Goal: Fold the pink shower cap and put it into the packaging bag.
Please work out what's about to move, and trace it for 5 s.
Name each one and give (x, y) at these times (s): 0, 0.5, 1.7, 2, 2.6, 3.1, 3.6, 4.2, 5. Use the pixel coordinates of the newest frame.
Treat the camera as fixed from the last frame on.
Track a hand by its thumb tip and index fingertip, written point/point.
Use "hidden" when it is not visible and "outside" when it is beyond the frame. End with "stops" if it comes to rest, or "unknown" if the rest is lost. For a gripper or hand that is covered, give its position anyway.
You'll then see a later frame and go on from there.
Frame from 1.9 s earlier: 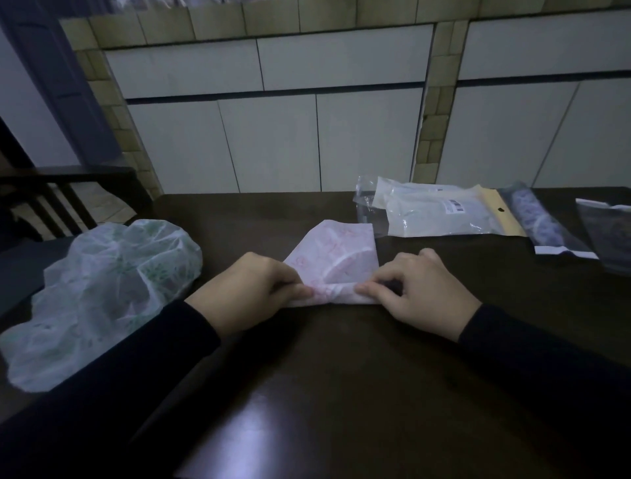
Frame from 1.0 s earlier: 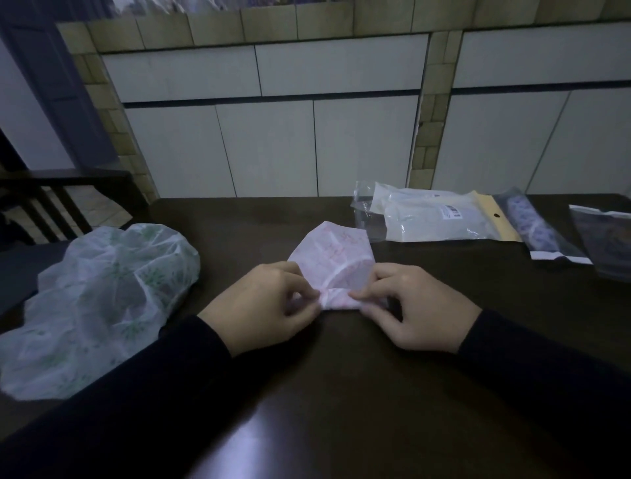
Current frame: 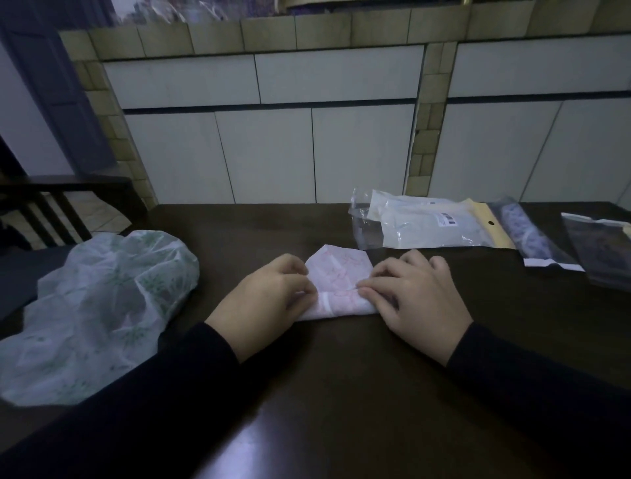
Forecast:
pink shower cap: (337, 285) (339, 282) (338, 290) (337, 289) (332, 299) (336, 303) (338, 299) (338, 295) (394, 287)
left hand: (311, 299)/(314, 297) (331, 313)/(324, 305) (315, 303)/(323, 300) (332, 311)/(319, 307) (314, 294)/(315, 299) (312, 298)/(330, 291) (332, 298)/(331, 293) (317, 289)/(330, 281) (388, 294)/(396, 279)
right hand: (363, 291)/(360, 291) (349, 313)/(341, 284) (343, 306)/(340, 286) (351, 306)/(341, 288) (349, 297)/(345, 297) (351, 291)/(349, 287) (349, 292)/(344, 291) (344, 301)/(335, 279) (408, 291)/(396, 271)

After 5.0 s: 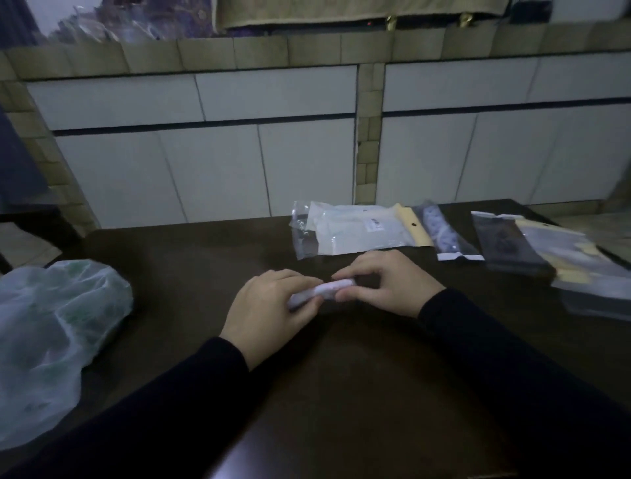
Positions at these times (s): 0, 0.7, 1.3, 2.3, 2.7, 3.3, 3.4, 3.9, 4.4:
pink shower cap: (323, 290) (449, 258) (446, 256) (319, 245) (316, 246) (309, 275) (310, 278) (324, 283) (329, 284)
clear packaging bag with white header: (505, 242) (506, 235) (498, 221) (422, 280) (392, 285) (387, 286) (385, 285) (389, 285) (383, 284)
left hand: (319, 298)/(326, 283) (446, 259)/(445, 248) (439, 258)/(440, 249) (316, 249)/(318, 236) (316, 253)/(321, 237) (306, 286)/(312, 277) (306, 289)/(312, 279) (337, 299)/(331, 275) (321, 278)/(315, 283)
right hand: (334, 293)/(326, 276) (492, 256)/(497, 252) (503, 232)/(501, 236) (331, 293)/(333, 290) (326, 294)/(331, 279) (347, 282)/(343, 273) (347, 276)/(344, 270) (342, 286)/(336, 272) (341, 281)/(335, 266)

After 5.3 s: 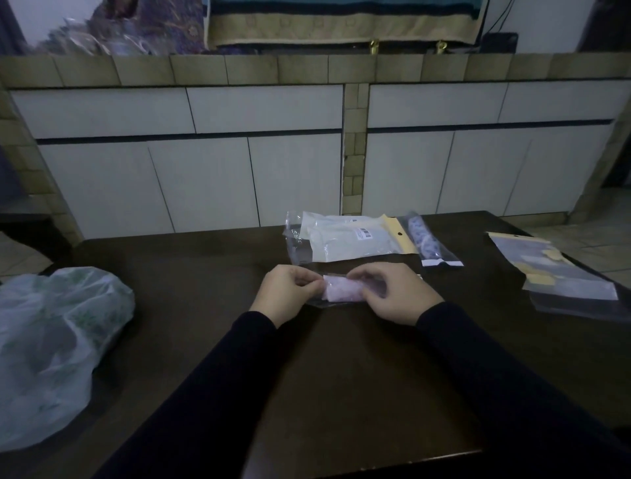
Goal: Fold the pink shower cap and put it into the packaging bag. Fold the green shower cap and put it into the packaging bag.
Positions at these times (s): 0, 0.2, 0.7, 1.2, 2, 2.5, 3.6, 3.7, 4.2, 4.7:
pink shower cap: (345, 288) (348, 291) (282, 268) (242, 237) (248, 241) stops
green patterned shower cap: (54, 343) (54, 343) (54, 343) (54, 343) outside (67, 355) (304, 301) (301, 299) (328, 348) (332, 316)
clear packaging bag with white header: (360, 288) (362, 291) (294, 273) (250, 243) stops
left hand: (324, 283)/(327, 281) (321, 292)/(335, 289) (245, 290)/(225, 281) (245, 291)/(224, 279) (125, 263)/(112, 253) (126, 271)/(131, 263) (260, 219)/(270, 239) (280, 245)/(273, 248) (300, 276)/(277, 284) (281, 270)/(277, 267)
right hand: (358, 291)/(345, 272) (359, 293)/(343, 276) (290, 272)/(287, 268) (248, 258)/(242, 245) (155, 294)/(145, 271) (143, 286)/(150, 277) (331, 239)/(342, 256) (341, 240)/(351, 258) (308, 257)/(294, 222) (373, 278)/(367, 258)

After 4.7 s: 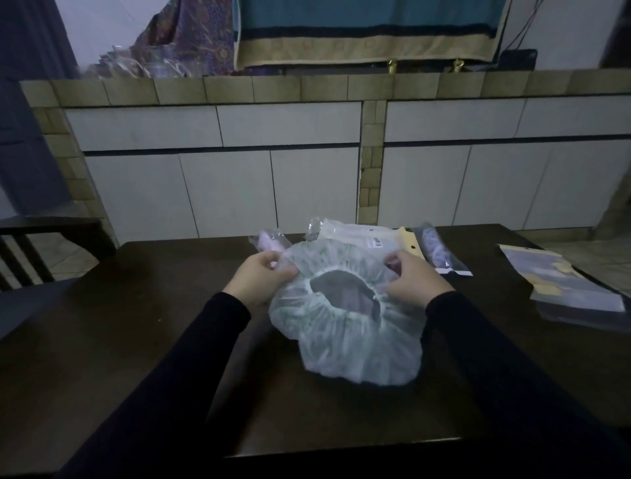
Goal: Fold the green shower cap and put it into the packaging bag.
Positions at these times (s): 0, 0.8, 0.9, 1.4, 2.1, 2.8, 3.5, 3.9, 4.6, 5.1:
green patterned shower cap: (347, 311) (351, 324) (349, 328) (359, 319) (363, 322) (357, 317) (372, 336) (382, 335) (378, 341) (379, 321)
left hand: (302, 272)/(298, 270) (310, 265)/(295, 272) (322, 273)/(306, 276) (309, 277)/(279, 293) (301, 276)/(310, 263) (309, 262)/(299, 285) (375, 348)/(340, 304) (379, 322)/(357, 284) (383, 365)/(350, 302) (357, 340)/(350, 340)
right hand: (385, 283)/(380, 264) (390, 266)/(388, 263) (379, 277)/(360, 241) (363, 238)/(370, 254) (345, 256)/(347, 243) (380, 225)/(383, 234) (386, 332)/(381, 294) (371, 327)/(383, 294) (392, 332)/(390, 300) (417, 353)/(416, 356)

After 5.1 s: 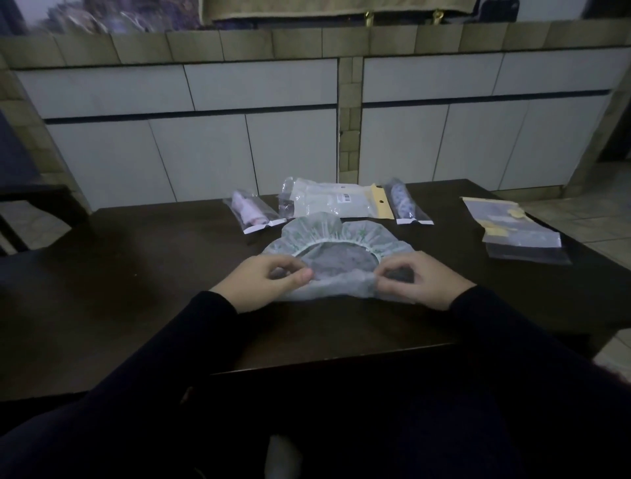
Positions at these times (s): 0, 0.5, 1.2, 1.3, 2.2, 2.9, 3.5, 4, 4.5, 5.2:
green patterned shower cap: (337, 261) (328, 252) (317, 261) (315, 261) (323, 258) (317, 260) (310, 277) (317, 268) (319, 267) (314, 257)
left hand: (315, 275)/(313, 280) (282, 247)/(281, 248) (302, 240)/(292, 238) (300, 242)/(286, 240) (315, 244)/(309, 254) (310, 259)/(305, 245) (316, 287)/(311, 256) (325, 276)/(311, 252) (328, 316)/(317, 305) (330, 302)/(321, 305)
right hand: (370, 285)/(370, 289) (377, 242)/(378, 246) (341, 237)/(343, 239) (344, 237)/(347, 238) (326, 228)/(330, 231) (323, 245)/(316, 233) (327, 254)/(331, 233) (315, 255)/(314, 248) (363, 303)/(351, 306) (342, 292)/(359, 303)

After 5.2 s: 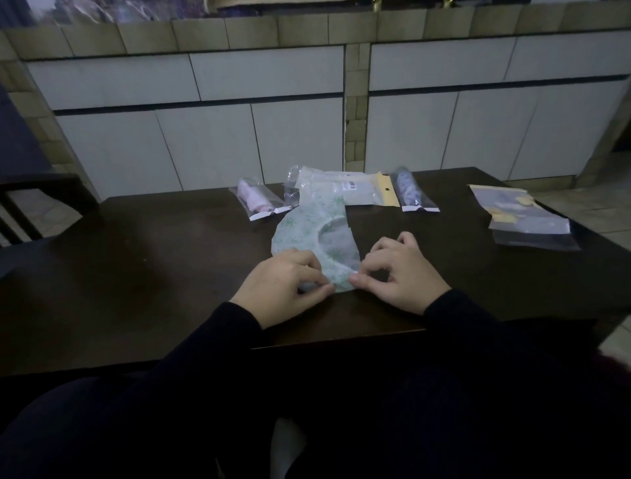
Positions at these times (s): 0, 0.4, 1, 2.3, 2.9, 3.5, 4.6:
green patterned shower cap: (318, 241) (318, 241) (315, 239) (320, 237) (317, 234) (315, 232) (316, 228)
left hand: (335, 285)/(325, 289) (324, 272)/(319, 279) (329, 278)/(326, 272) (318, 270)/(320, 273) (316, 260)/(313, 263) (315, 275)/(315, 265) (299, 259)/(301, 249)
right hand: (346, 275)/(363, 287) (343, 263)/(369, 280) (341, 263)/(354, 260) (342, 260)/(344, 267) (341, 247)/(349, 254) (337, 256)/(335, 255) (342, 241)/(343, 250)

